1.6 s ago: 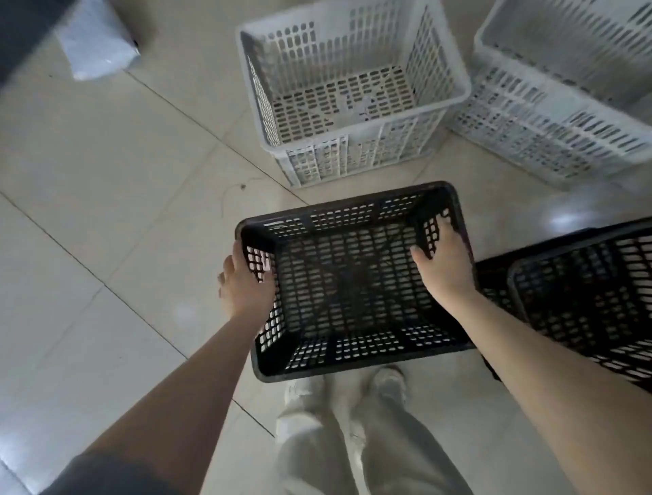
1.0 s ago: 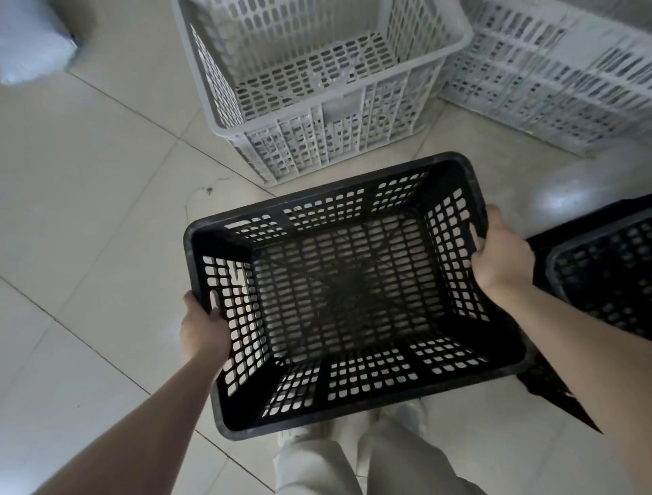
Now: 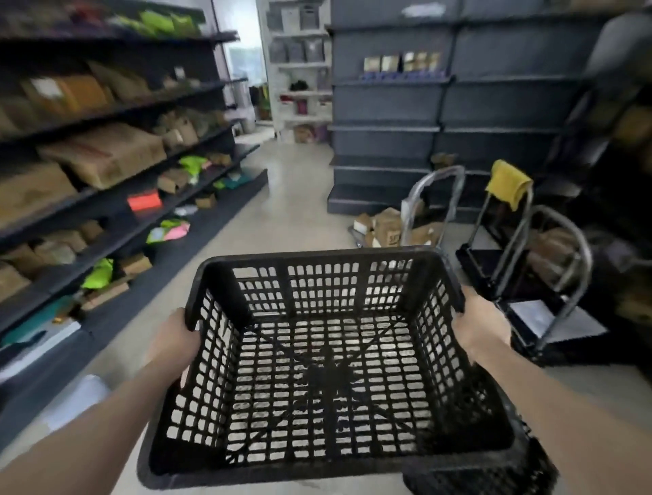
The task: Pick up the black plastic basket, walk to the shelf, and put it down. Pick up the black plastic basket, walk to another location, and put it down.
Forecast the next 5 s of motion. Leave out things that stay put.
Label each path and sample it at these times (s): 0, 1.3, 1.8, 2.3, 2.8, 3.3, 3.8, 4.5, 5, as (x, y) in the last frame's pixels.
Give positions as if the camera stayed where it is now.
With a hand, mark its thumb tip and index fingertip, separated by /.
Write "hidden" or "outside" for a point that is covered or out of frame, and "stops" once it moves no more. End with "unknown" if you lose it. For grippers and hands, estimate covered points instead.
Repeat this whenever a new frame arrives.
black plastic basket with star-ribbed base: (328, 369) hidden hidden hidden hidden hidden outside hidden hidden
left hand: (193, 329)/(193, 320) outside unknown

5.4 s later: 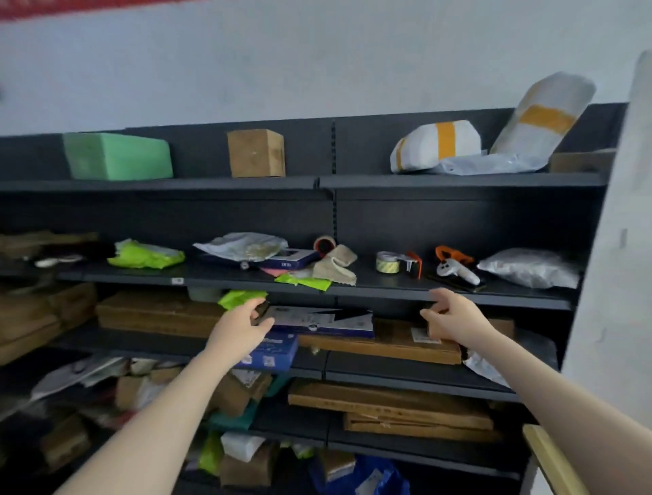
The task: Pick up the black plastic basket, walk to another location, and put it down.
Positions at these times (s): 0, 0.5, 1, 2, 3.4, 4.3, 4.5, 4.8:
left hand: (273, 316)/(264, 295) outside unknown
right hand: (420, 310)/(428, 292) (45, 347)/(80, 311) unknown

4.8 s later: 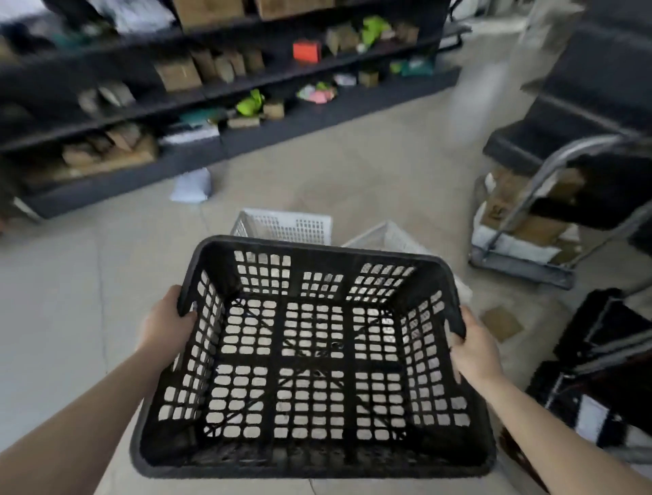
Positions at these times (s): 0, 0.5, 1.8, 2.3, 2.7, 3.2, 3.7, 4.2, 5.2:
black plastic basket with grid-ribbed base: (314, 359) (206, 171) outside hidden hidden hidden hidden hidden hidden
left hand: (189, 314)/(190, 301) outside outside unknown
right hand: (453, 335)/(453, 302) (439, 98)/(431, 67) unknown

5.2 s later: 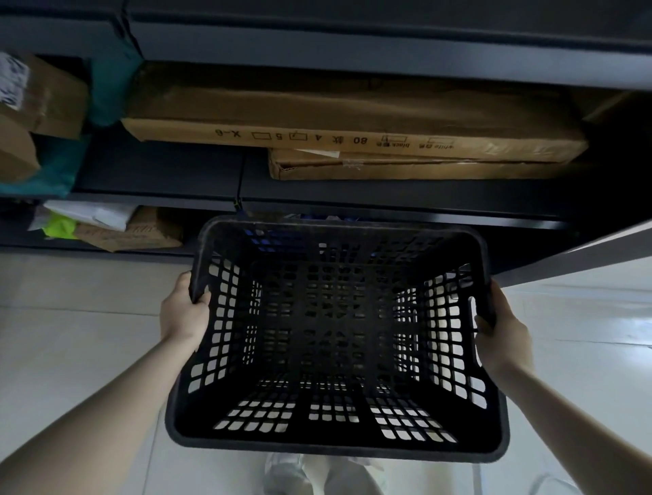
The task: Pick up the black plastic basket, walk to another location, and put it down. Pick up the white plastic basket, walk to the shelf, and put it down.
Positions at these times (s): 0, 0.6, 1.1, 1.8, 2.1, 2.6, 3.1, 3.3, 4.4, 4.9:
black plastic basket with grid-ribbed base: (336, 337) (335, 336) (308, 381) stops
left hand: (205, 290)/(204, 279) (206, 286)/(196, 265) (181, 240)/(160, 151) unknown
right hand: (484, 325)/(491, 280) (476, 314)/(492, 280) (468, 259)/(535, 161) unknown

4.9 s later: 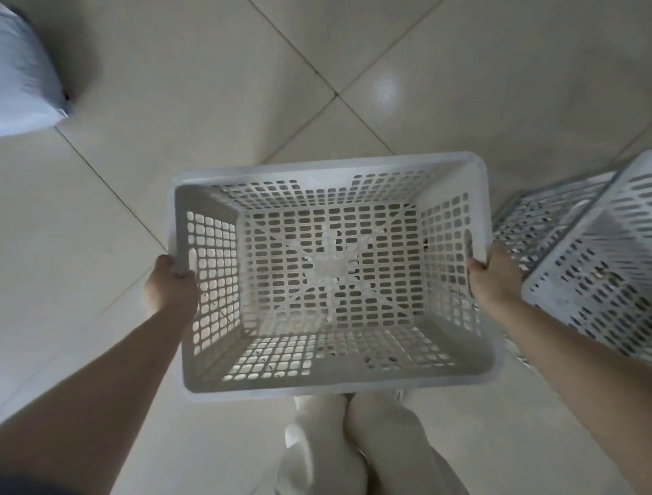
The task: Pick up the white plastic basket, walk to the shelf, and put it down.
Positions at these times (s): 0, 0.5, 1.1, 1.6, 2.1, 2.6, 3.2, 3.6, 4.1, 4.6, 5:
white plastic basket: (332, 274) (314, 243) hidden hidden hidden hidden hidden hidden hidden hidden hidden
left hand: (186, 275)/(180, 264) outside unknown
right hand: (478, 258)/(482, 253) outside unknown

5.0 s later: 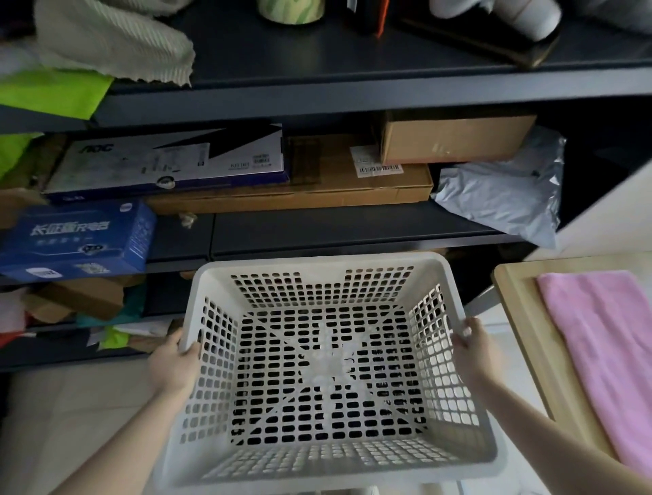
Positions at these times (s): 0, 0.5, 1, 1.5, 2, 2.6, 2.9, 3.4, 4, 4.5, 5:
white plastic basket: (328, 369) (319, 356) (312, 378) outside outside hidden hidden hidden hidden hidden hidden
left hand: (194, 343)/(186, 330) (190, 354)/(177, 334) (189, 359)/(173, 338) (174, 366)/(135, 315) outside unknown
right hand: (456, 337)/(458, 325) (448, 338)/(450, 329) (448, 338)/(454, 329) (421, 314)/(432, 273) (235, 326)/(266, 207) unknown

